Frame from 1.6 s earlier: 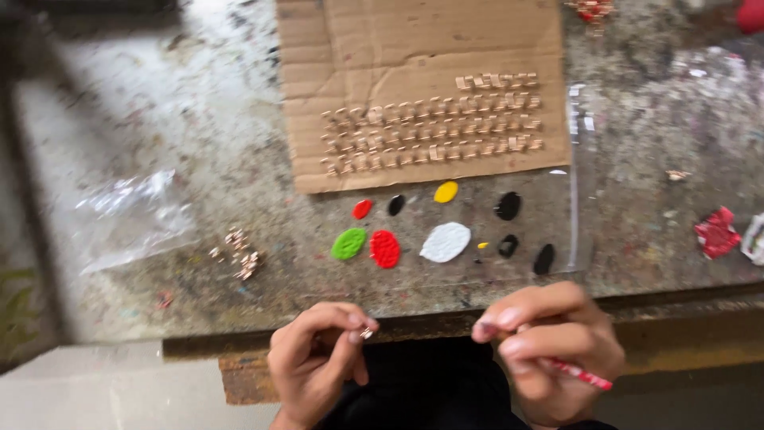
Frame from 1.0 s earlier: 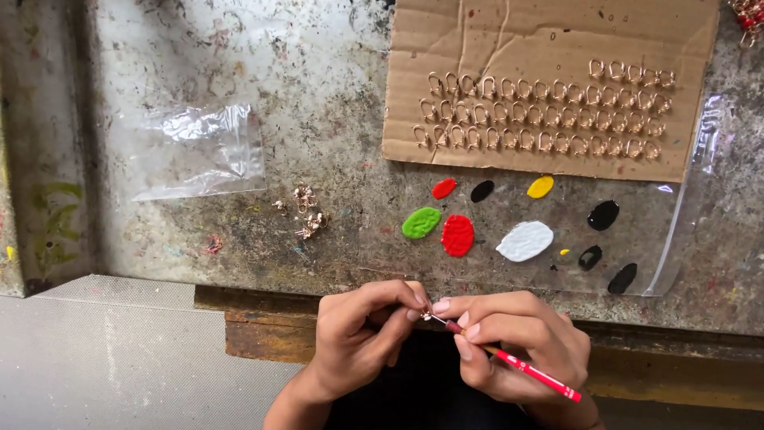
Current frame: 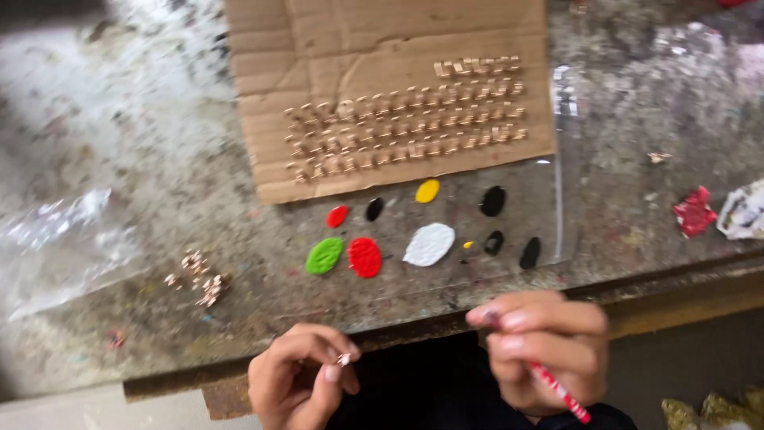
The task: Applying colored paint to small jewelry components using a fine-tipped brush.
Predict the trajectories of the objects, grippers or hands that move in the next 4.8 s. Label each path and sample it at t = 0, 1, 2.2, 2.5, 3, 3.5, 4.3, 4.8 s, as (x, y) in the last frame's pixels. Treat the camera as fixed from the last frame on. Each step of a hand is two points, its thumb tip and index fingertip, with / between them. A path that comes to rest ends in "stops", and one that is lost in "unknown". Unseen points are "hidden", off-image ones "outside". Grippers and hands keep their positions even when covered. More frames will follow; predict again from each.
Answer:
red and white fine-tipped brush: (535, 367) (600, 301) (456, 381) (430, 373) stops
right hand: (500, 344)/(509, 348) (577, 281)/(582, 283) (412, 375)/(427, 376) (388, 365)/(396, 362) stops

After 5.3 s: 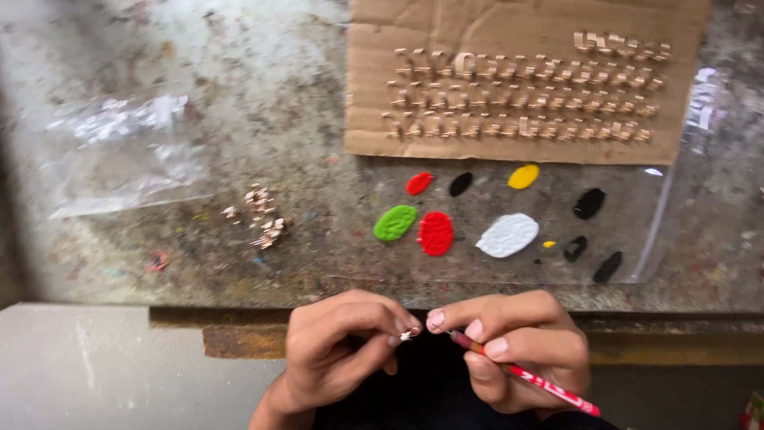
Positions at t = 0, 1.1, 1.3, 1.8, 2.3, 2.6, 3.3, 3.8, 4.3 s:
red and white fine-tipped brush: (518, 371) (687, 339) (688, 338) (695, 349) (632, 383) (631, 375) (566, 384) (509, 373) (504, 372)
small rose-gold jewelry piece: (407, 334) (395, 336) (395, 335) (398, 331) (404, 321) (407, 315) (432, 332) (424, 322) (423, 323)
left hand: (398, 331)/(398, 329) (390, 329)/(388, 326) (390, 327)/(388, 326) (395, 322)/(390, 324) (394, 318)/(391, 315) (397, 313)/(394, 313) (425, 326)/(420, 331) (414, 318)/(412, 319) (410, 318)/(411, 319)
right hand: (476, 358)/(499, 352) (655, 303)/(662, 314) (653, 306)/(664, 315) (661, 319)/(679, 328) (596, 375)/(599, 373) (587, 358)/(617, 358) (518, 376)/(531, 374) (460, 346)/(474, 352) (453, 346)/(471, 349)

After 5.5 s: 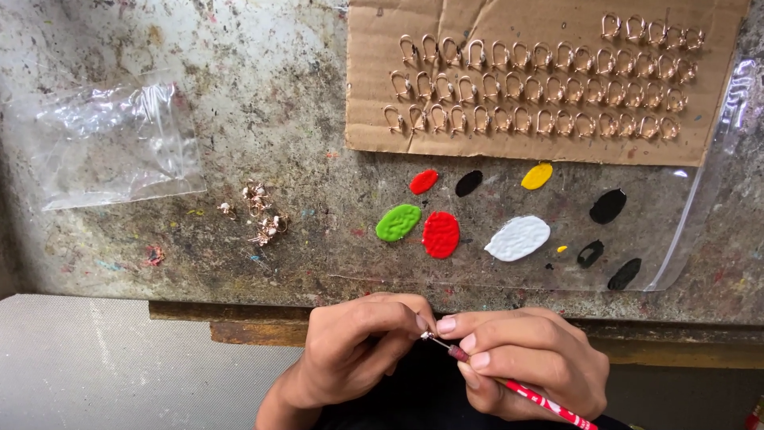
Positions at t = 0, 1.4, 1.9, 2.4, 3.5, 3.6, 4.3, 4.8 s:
red and white fine-tipped brush: (516, 387) (515, 386) (511, 385) (512, 385) (601, 411) (708, 394) (734, 350) (536, 411)
small rose-gold jewelry piece: (426, 334) (426, 336) (424, 336) (426, 335) (429, 344) (428, 352) (438, 347) (428, 352)
left hand: (412, 331)/(415, 329) (412, 331)/(415, 331) (409, 332)/(414, 330) (411, 333)/(415, 329) (426, 341)/(417, 345) (427, 346)/(420, 354) (431, 336)/(426, 346) (419, 338)/(423, 340)
right hand: (462, 358)/(477, 361) (461, 362)/(475, 360) (463, 369)/(477, 360) (461, 365)/(476, 358) (547, 372)/(568, 381) (641, 351)/(659, 354) (688, 310)/(686, 312) (481, 409)/(485, 395)

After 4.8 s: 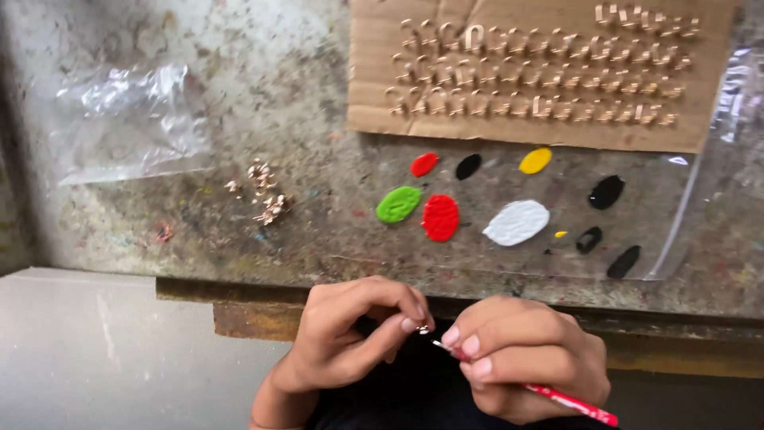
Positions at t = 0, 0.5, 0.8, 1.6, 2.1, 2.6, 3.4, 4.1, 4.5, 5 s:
red and white fine-tipped brush: (525, 383) (514, 365) (509, 364) stops
right hand: (471, 380)/(476, 369) (457, 342)/(472, 347) (452, 342)/(468, 346) (454, 342)/(470, 346) (453, 342)/(470, 347) (453, 343)/(469, 349) (454, 343)/(470, 349) (450, 343)/(467, 343) stops

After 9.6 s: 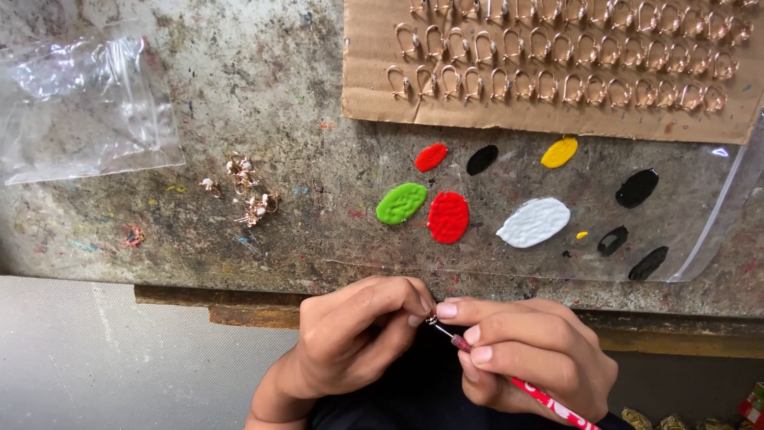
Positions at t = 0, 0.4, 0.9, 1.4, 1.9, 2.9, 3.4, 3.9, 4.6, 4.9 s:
red and white fine-tipped brush: (523, 385) (519, 382) (515, 383) (519, 382) (546, 391) outside outside (558, 412) (529, 393) (526, 394)
small rose-gold jewelry piece: (432, 320) (432, 318) (432, 317) (432, 317) (431, 333) (439, 343) (429, 334) (423, 340) stops
left hand: (413, 309)/(417, 313) (415, 307)/(417, 310) (414, 307)/(418, 312) (411, 307)/(415, 311) (414, 319)/(417, 318) (433, 334)/(427, 338) (422, 322)/(417, 323) (418, 329)/(415, 327) stops
right hand: (462, 351)/(480, 357) (456, 348)/(476, 350) (454, 348)/(470, 352) (458, 348)/(474, 352) (492, 358)/(516, 364) (720, 311)/(709, 306) (733, 303)/(723, 298) (509, 411)/(503, 397) (469, 373)/(480, 371) (466, 373)/(476, 371)

